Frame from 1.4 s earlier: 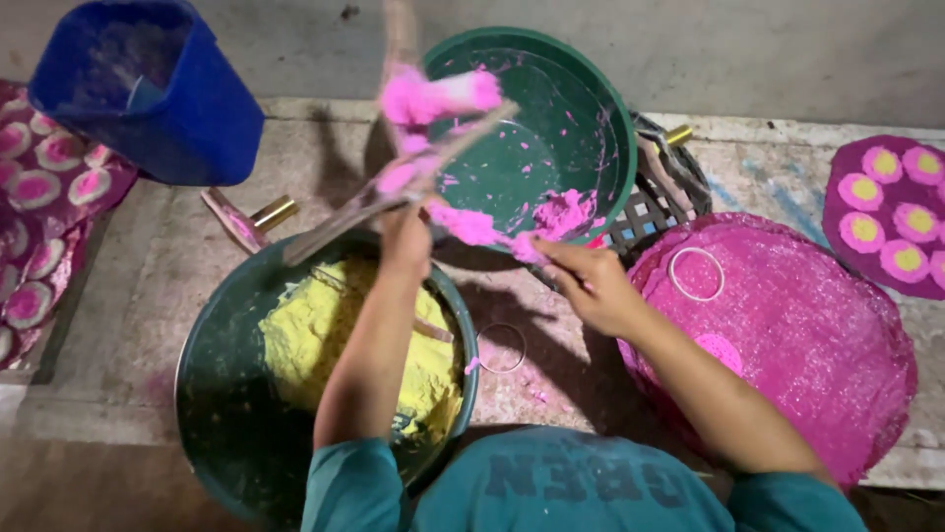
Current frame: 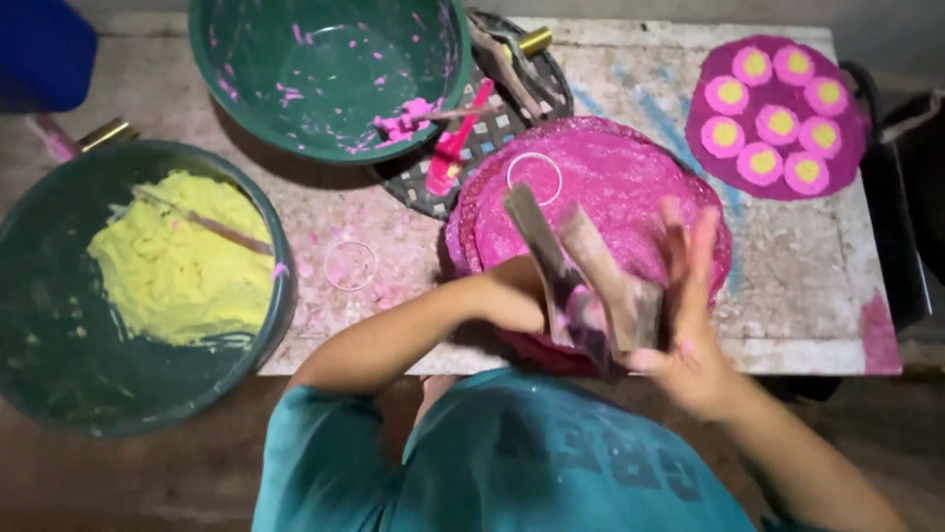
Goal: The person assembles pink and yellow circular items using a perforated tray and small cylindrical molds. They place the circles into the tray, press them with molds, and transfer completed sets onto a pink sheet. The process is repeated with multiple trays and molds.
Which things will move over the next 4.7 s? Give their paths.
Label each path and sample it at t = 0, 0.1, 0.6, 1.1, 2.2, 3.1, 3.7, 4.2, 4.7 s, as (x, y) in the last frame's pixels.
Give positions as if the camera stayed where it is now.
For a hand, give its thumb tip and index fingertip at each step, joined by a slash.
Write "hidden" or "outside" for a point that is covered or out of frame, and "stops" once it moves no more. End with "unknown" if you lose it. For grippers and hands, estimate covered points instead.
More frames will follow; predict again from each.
wooden dough press with metal cylinder: (594, 293) (613, 285) (771, 276) (781, 290) (626, 296) (559, 243) (540, 241) (738, 243) (796, 280)
white ring mold: (534, 179) (534, 179) (534, 179) (533, 231) (538, 274) (538, 274) (538, 274) (549, 269) (580, 201)
stack of round pink sheets: (594, 222) (594, 222) (607, 253) (611, 245) (611, 245) (611, 245) (611, 245) (611, 245) (618, 248)
left hand: (572, 341)/(595, 312) (576, 329)/(604, 297) (500, 230)/(496, 217) (524, 242)/(516, 204) (489, 180)/(562, 171) (466, 169)/(476, 177) (449, 163)/(462, 167) (548, 303)/(540, 215) (547, 201)/(531, 149)
right hand: (628, 364)/(665, 248) (676, 370)/(639, 299) (738, 373)/(711, 312) (728, 378)/(714, 316) (681, 358)/(626, 353) (615, 267)/(634, 313) (593, 269)/(600, 303) (799, 294)/(723, 297) (855, 365)/(766, 329)

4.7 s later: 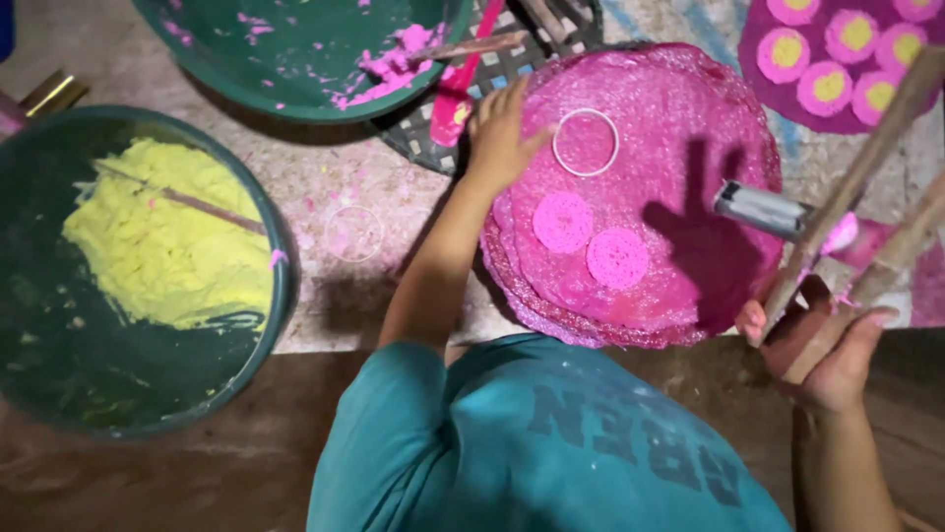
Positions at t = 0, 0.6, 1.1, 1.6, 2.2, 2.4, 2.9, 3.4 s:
wooden dough press with metal cylinder: (834, 229) (801, 208) (668, 202) (543, 172) (533, 150) (528, 160) (586, 102) (705, 152)
white ring mold: (585, 142) (556, 170) (519, 197) (519, 197) (519, 197) (519, 197) (519, 197) (507, 175)
stack of round pink sheets: (629, 195) (611, 181) stops
left hand: (547, 144)/(527, 81) (539, 207)/(544, 193) (546, 185)/(542, 114) (396, 87)/(439, 107) (402, 69)/(436, 95) (399, 81)/(430, 107) (500, 130)/(490, 83) (512, 215)/(495, 116)
right hand: (895, 321)/(794, 281) (849, 286)/(757, 257) (725, 257)/(669, 285) (596, 188)/(603, 213) (585, 173)/(597, 166) (575, 181)/(578, 184) (639, 146)/(633, 150) (736, 225)/(675, 220)

